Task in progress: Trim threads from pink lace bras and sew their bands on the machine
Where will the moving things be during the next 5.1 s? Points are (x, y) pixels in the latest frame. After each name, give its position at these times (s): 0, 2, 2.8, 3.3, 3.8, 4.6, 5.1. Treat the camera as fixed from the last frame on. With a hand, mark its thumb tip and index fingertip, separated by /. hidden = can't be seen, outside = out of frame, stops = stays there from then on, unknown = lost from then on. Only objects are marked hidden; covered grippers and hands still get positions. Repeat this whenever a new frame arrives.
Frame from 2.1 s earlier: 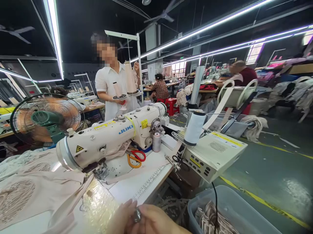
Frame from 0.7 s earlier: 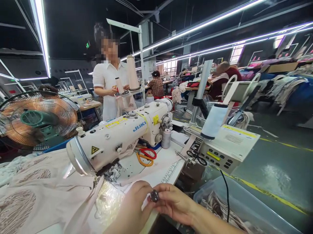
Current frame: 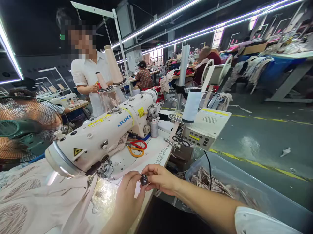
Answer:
metal bobbin case: (144, 180) (134, 178) stops
empty metal bobbin: hidden hidden (137, 184) (142, 186) (130, 153) (115, 109) (115, 112)
bobbin wound with pale thread: (116, 109) hidden (108, 112) (112, 104) hidden hidden hidden
left hand: (140, 184)/(142, 178) (150, 188)/(145, 189) (139, 194)/(142, 182) (144, 195)/(145, 185) (135, 142)/(137, 139) (119, 108)/(114, 107) (117, 107)/(113, 103)
right hand: (144, 184)/(142, 176) (154, 203)/(149, 200) (114, 114)/(115, 116) (109, 98)/(114, 101) unknown

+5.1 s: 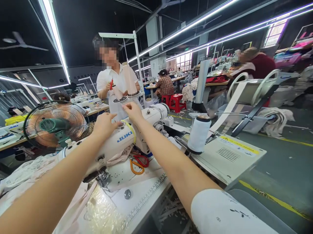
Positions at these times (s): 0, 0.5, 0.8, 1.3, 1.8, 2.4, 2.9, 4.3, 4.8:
left hand: (120, 122)/(118, 117) (117, 123)/(119, 114) (111, 129)/(114, 130) (110, 128)/(113, 131) (110, 129)/(114, 130) (110, 130)/(111, 131) (109, 130)/(113, 132) (109, 129)/(113, 131) (110, 128)/(114, 130)
right hand: (122, 106)/(124, 107) (115, 122)/(120, 122) (129, 121)/(131, 122) (120, 122)/(118, 122) (120, 121)/(119, 120) (121, 125)/(121, 125) (123, 122)/(123, 123) (123, 125)/(120, 125) (122, 126)/(120, 125)

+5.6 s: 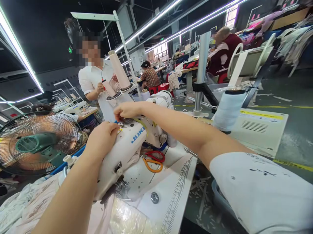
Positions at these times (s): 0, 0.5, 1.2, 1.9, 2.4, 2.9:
scissors with red and orange handles: (152, 159) (152, 159) (152, 159) (149, 152) (161, 163) (160, 162)
left hand: (116, 129)/(119, 128) (116, 128)/(118, 127) (113, 128)/(116, 130) (108, 118)/(108, 121) (110, 125)/(113, 129) (112, 125)/(111, 128)
right hand: (124, 116)/(118, 123) (178, 114)/(178, 122) (144, 110)/(142, 113) (154, 166)/(153, 168) (174, 168)/(170, 164) (175, 141)/(155, 173)

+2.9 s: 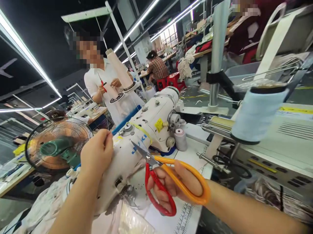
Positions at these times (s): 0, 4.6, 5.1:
right hand: (177, 158)/(156, 192) outside unknown

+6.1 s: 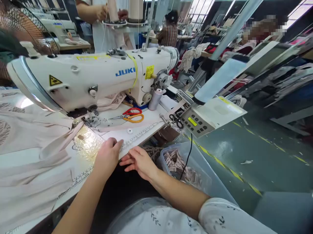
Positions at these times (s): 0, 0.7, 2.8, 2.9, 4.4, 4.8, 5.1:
metal bobbin case: hidden hidden hidden hidden (85, 190) (95, 190) (104, 189)
bobbin wound with pale thread: (130, 131) (130, 131) hidden (107, 188) (88, 190) (98, 188) (107, 186)
left hand: (116, 148)/(121, 141) (106, 147)/(113, 143) unknown
right hand: (128, 149)/(129, 154) (137, 126)/(138, 127) unknown

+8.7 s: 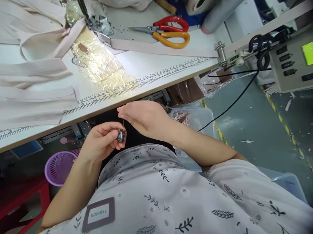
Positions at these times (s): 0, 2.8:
scissors with red and orange handles: (166, 31) (147, 127)
right hand: (124, 117)/(123, 123) (149, 131)/(127, 141)

